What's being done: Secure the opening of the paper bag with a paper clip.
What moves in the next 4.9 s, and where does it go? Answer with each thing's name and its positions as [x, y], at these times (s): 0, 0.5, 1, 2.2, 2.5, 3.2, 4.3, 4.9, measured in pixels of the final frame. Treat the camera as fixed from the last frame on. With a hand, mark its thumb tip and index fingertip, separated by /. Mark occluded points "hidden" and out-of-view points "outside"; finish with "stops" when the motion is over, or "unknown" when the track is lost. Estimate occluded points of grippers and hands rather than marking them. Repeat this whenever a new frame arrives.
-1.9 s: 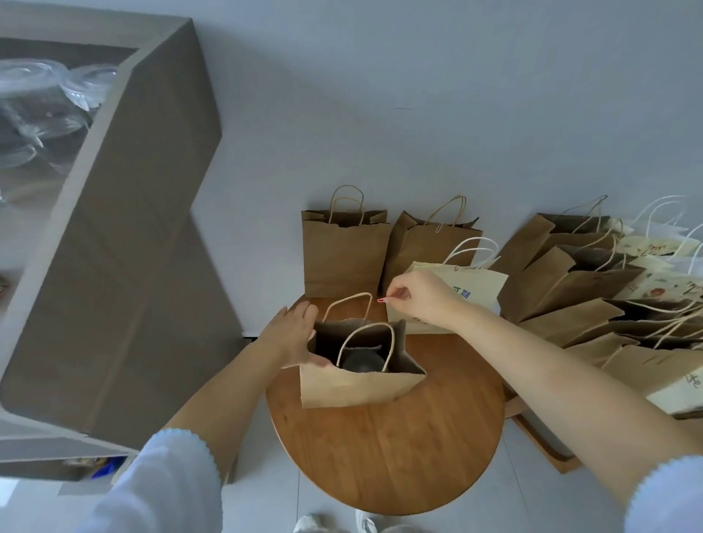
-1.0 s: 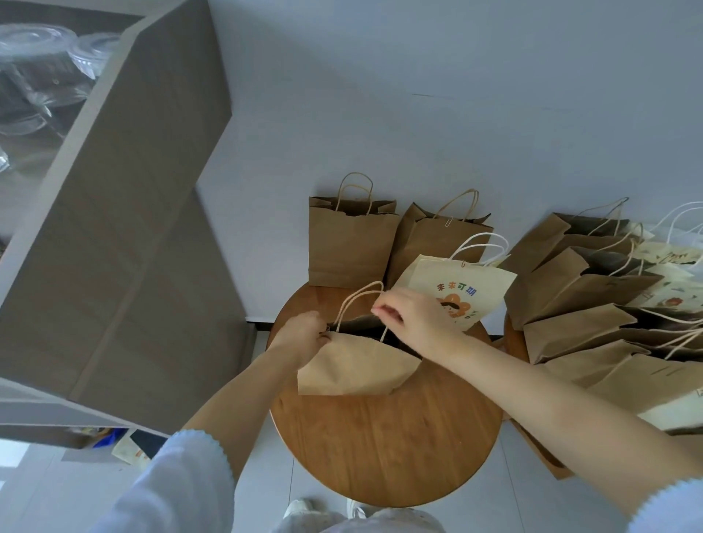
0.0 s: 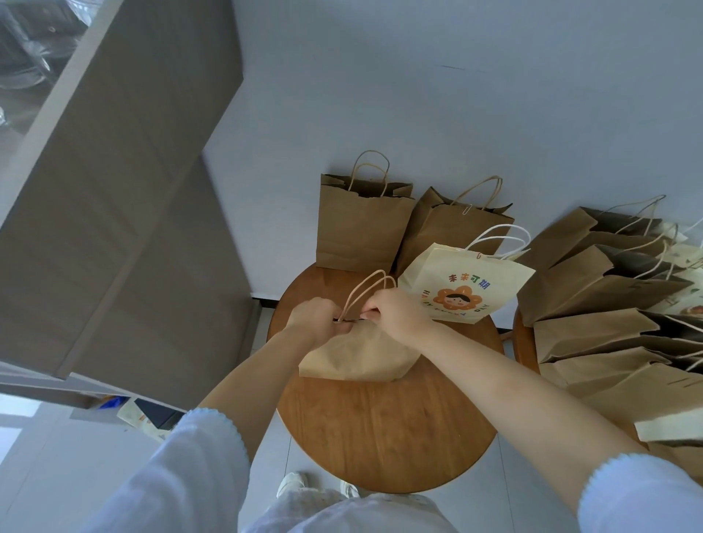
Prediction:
brown paper bag: [358, 349] [360, 347] [360, 346] [356, 347] [358, 347] [362, 359] [486, 326] [490, 334]
left hand: [351, 319]/[342, 326] [353, 315]/[341, 324] [353, 314]/[339, 323] [354, 314]/[333, 325] [350, 319]/[332, 323] [327, 330]/[319, 344] [452, 295]/[446, 301] [459, 272]/[438, 257]
right hand: [362, 309]/[359, 312] [368, 307]/[363, 316] [376, 308]/[375, 324] [372, 314]/[371, 315] [372, 320]/[383, 312] [402, 338]/[412, 338] [519, 312]/[523, 317] [515, 278]/[522, 248]

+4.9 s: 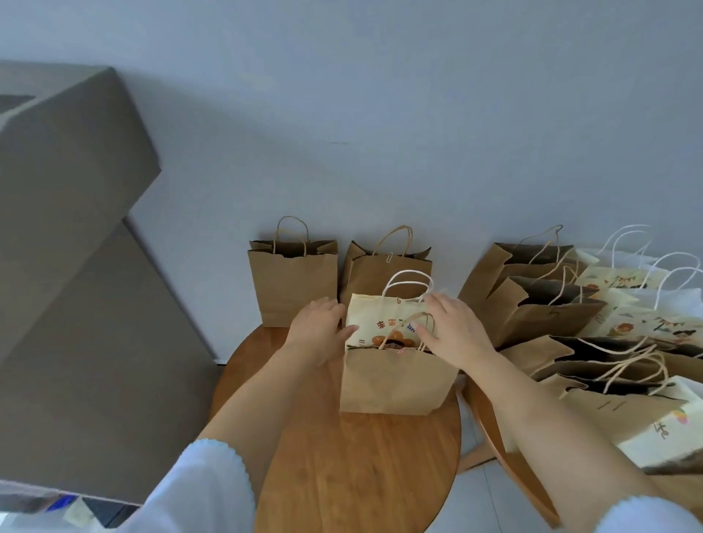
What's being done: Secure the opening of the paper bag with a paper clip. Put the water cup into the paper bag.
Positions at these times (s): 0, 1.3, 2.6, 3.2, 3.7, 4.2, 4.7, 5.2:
lidded clear water cup: hidden outside outside outside outside outside [272, 252] [312, 255]
left hand: [357, 322]/[343, 309] outside outside outside outside outside [228, 264]/[224, 257] [257, 279]/[247, 274]
right hand: [413, 321]/[421, 291] outside outside outside outside outside [251, 245]/[276, 199] [298, 258]/[313, 213]

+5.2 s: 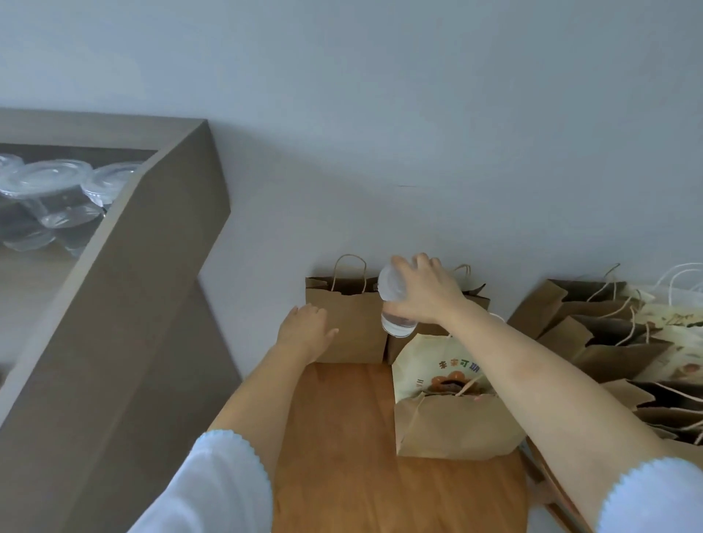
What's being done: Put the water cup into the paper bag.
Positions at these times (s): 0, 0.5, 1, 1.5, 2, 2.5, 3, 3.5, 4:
brown paper bag: [349, 322] [349, 318] [350, 328] [335, 372] [338, 449] [335, 445] [342, 449] [338, 440] [330, 451]
lidded clear water cup: [399, 301] [403, 277] [395, 278] [408, 291] [405, 336] [414, 346] [404, 361] [365, 398] [320, 443]
left hand: [335, 323]/[321, 317] [334, 297]/[322, 273] [324, 298]/[324, 305] [300, 341]/[301, 351] [300, 413]/[302, 413] [270, 411]/[281, 402] [318, 420]/[314, 419] [317, 480]/[309, 397] [312, 489]/[305, 397]
right hand: [383, 304]/[393, 257] [393, 285]/[405, 246] [387, 287]/[398, 248] [394, 295]/[411, 251] [389, 339]/[403, 288] [397, 348]/[410, 293] [388, 367]/[401, 306] [357, 425]/[352, 344] [332, 470]/[298, 410]

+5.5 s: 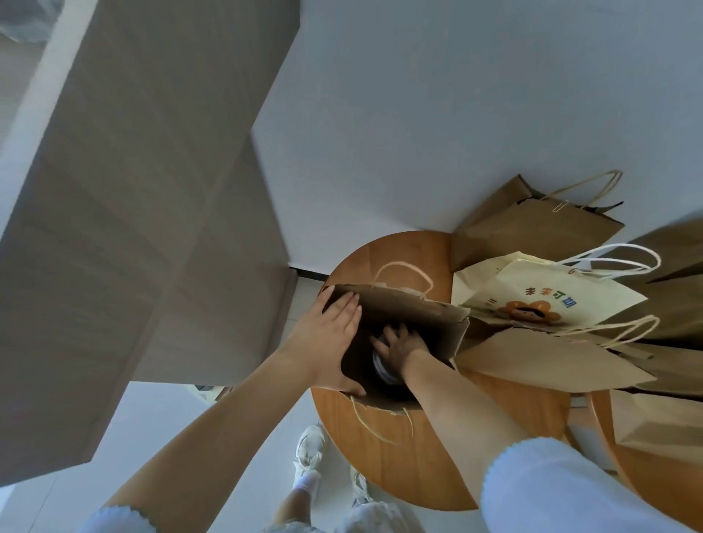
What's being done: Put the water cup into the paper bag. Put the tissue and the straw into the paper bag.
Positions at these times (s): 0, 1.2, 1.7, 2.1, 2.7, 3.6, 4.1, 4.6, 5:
left hand: [369, 379]/[366, 297] outside outside outside outside outside outside outside unknown
right hand: [400, 377]/[372, 332] outside outside outside outside outside outside outside outside

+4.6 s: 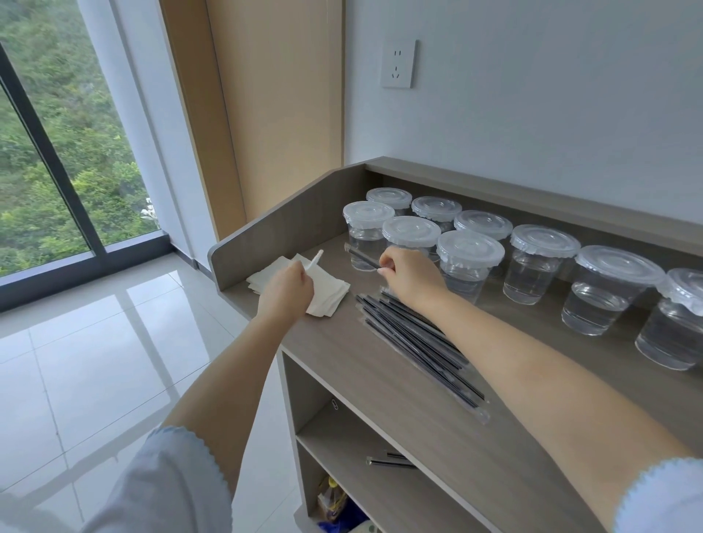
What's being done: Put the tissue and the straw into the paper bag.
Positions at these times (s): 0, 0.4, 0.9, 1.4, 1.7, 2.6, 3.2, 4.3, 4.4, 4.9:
white tissue: [309, 267] [315, 256] [366, 274] [371, 254] [381, 277] outside outside outside outside outside
wrapped black straw: [376, 265] [377, 246] [382, 273] [391, 265] [399, 284] outside hidden outside outside hidden
left hand: [295, 272]/[297, 285] [294, 228]/[292, 229] [331, 224]/[347, 229] [385, 287]/[386, 276] [392, 306]/[391, 291] outside outside outside outside outside
right hand: [380, 265]/[380, 261] [380, 221]/[380, 220] [383, 243]/[382, 238] [395, 240]/[398, 228] [402, 252]/[397, 247] outside unknown

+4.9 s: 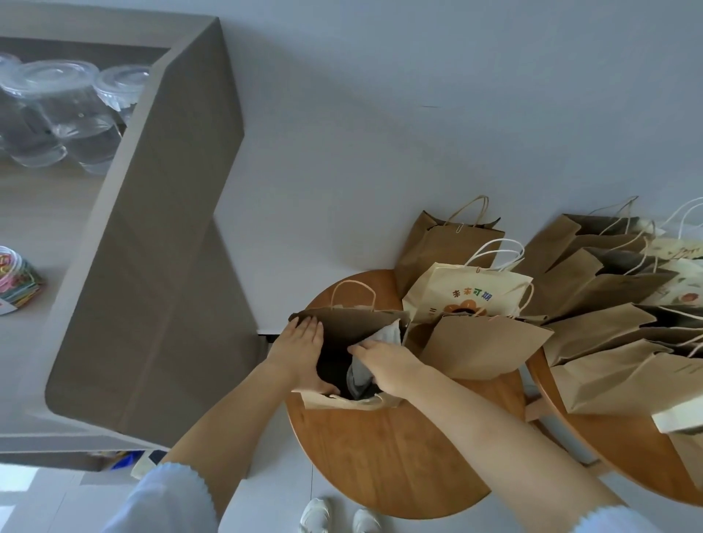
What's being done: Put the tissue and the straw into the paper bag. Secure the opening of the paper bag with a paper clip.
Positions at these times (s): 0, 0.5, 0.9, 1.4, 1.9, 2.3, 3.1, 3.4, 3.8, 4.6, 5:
red paper clip: hidden hidden hidden hidden hidden hidden outside outside [58, 115] [400, 263] [395, 335]
left hand: [340, 383]/[323, 314] [350, 295]/[343, 266] [314, 195]/[289, 185] [17, 151]/outside outside outside outside outside outside [335, 257]/[321, 244] [342, 344]/[320, 343]
right hand: [372, 367]/[346, 338] [368, 279]/[357, 255] [328, 196]/[330, 166] [68, 146]/[79, 114] outside [6, 240]/[1, 236] outside outside [76, 96]/[20, 85] [404, 267]/[390, 254] [393, 329]/[386, 330]

